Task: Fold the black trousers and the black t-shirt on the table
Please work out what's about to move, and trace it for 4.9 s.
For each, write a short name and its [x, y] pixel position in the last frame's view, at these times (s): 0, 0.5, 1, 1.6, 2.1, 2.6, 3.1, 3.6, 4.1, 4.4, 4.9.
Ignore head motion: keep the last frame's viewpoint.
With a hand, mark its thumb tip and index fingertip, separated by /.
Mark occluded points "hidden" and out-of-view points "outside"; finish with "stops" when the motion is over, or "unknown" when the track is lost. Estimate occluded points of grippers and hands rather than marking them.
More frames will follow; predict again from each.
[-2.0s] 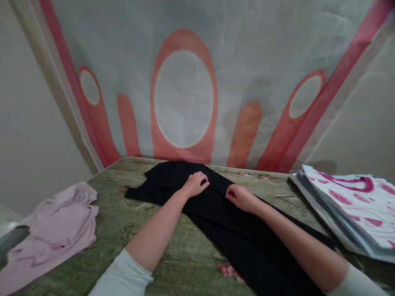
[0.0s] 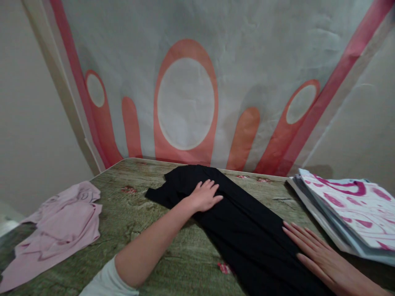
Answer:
black t-shirt: [241, 224] [236, 224] [233, 230] [228, 227] [226, 224] [227, 225] [237, 228] [240, 229] [237, 227] [234, 225] [233, 226]
left hand: [229, 201]/[227, 189] [206, 207]/[203, 193] [217, 229]/[212, 208] [208, 178]/[210, 176] [207, 166]/[205, 166] [207, 166]/[206, 166] [217, 192]/[219, 182] [213, 185]/[215, 177] [203, 187]/[202, 178] [171, 177]/[171, 178] [170, 183]/[167, 185]
right hand: [296, 257]/[283, 228] [261, 218]/[253, 206] [256, 230]/[243, 209] [234, 209]/[225, 193] [230, 207]/[222, 190] [228, 203]/[221, 193] [241, 195]/[234, 186] [241, 209]/[232, 195] unknown

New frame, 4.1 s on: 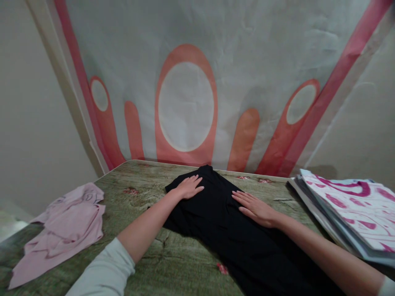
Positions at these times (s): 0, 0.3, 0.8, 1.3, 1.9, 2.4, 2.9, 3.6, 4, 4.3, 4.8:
black t-shirt: [238, 229] [234, 226] [233, 227] [233, 225] [231, 226] [227, 222] [225, 221] [226, 224] stops
left hand: [203, 188]/[203, 179] [173, 178]/[172, 179] [171, 184]/[169, 186] [197, 192]/[198, 184] [199, 177]/[199, 178] [207, 165]/[204, 164] [207, 163]/[205, 165] [209, 166]/[205, 164] [206, 165]/[206, 164] [213, 171]/[216, 170] [211, 171]/[210, 166]

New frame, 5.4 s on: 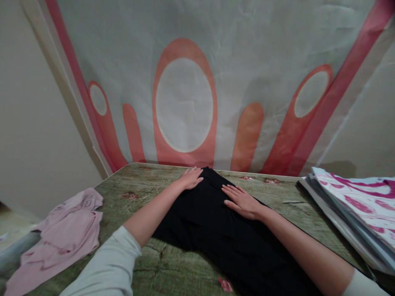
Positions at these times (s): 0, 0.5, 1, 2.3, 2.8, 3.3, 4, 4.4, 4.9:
black t-shirt: [238, 234] [237, 239] [234, 242] [245, 234] [246, 235] [238, 230] [236, 232] [238, 231] [240, 231]
left hand: [203, 179]/[204, 171] [174, 236]/[180, 210] [141, 248]/[151, 244] [191, 183]/[192, 167] [170, 190]/[171, 190] [168, 198]/[167, 193] [171, 188]/[170, 188] [169, 189]/[172, 185] [170, 186]/[172, 184]

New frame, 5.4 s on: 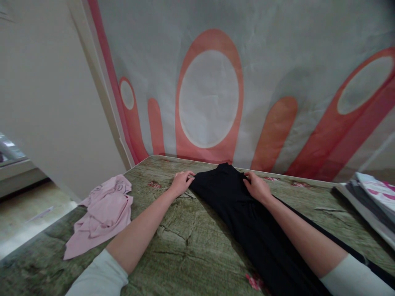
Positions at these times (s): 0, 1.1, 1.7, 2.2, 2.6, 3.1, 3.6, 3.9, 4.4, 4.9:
black t-shirt: [265, 230] [265, 231] [265, 232] [266, 231] [264, 231] [265, 233] [265, 232] [273, 235] [268, 232] [269, 235]
left hand: [194, 179]/[195, 176] [193, 176]/[197, 173] [220, 220]/[223, 213] [211, 210]/[211, 207] [193, 181]/[191, 182] [191, 182]/[190, 180] [197, 184]/[201, 178] [214, 195]/[216, 183] [207, 182]/[209, 174] [212, 196]/[216, 186]
right hand: [246, 179]/[246, 175] [244, 178]/[244, 173] [240, 182]/[240, 174] [241, 179]/[239, 171] [241, 180]/[240, 173] [240, 183]/[236, 174] [241, 185]/[237, 175] [252, 193]/[248, 183] [253, 188]/[248, 184] [257, 209]/[251, 201]

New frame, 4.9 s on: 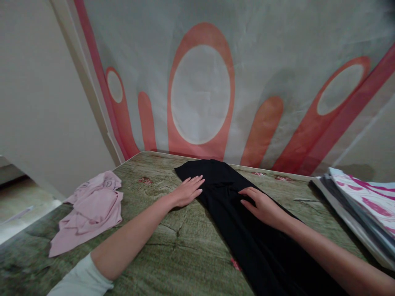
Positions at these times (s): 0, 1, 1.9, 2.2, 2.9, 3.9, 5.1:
black t-shirt: [253, 224] [248, 210] [246, 211] [245, 215] [239, 215] [248, 219] [251, 224]
left hand: [202, 190]/[207, 181] [186, 180]/[186, 171] [196, 186]/[195, 176] [196, 185]/[199, 176] [206, 193]/[209, 183] [203, 185]/[205, 178] [197, 183]/[198, 174]
right hand: [243, 201]/[238, 195] [229, 229]/[215, 204] [242, 255]/[227, 246] outside/[263, 289] [225, 172]/[226, 167] [241, 188]/[238, 186] [241, 199]/[236, 187]

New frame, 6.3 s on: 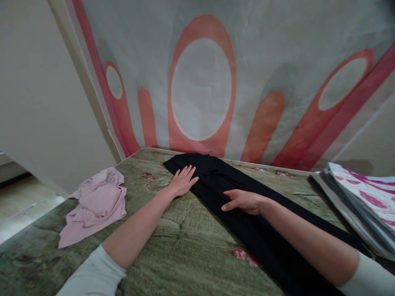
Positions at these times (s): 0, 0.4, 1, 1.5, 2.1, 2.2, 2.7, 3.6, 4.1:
black t-shirt: [253, 220] [248, 210] [252, 210] [252, 211] [247, 210] [244, 214] [241, 215] [249, 213] [250, 215]
left hand: [197, 179]/[195, 168] [198, 179]/[196, 170] [204, 184]/[203, 181] [203, 182]/[202, 181] [206, 191]/[206, 188] [205, 192]/[206, 189] [205, 193]/[205, 194] [209, 193]/[210, 187] [210, 196]/[211, 189]
right hand: [224, 211]/[216, 200] [240, 224]/[232, 209] [303, 258]/[289, 240] unknown

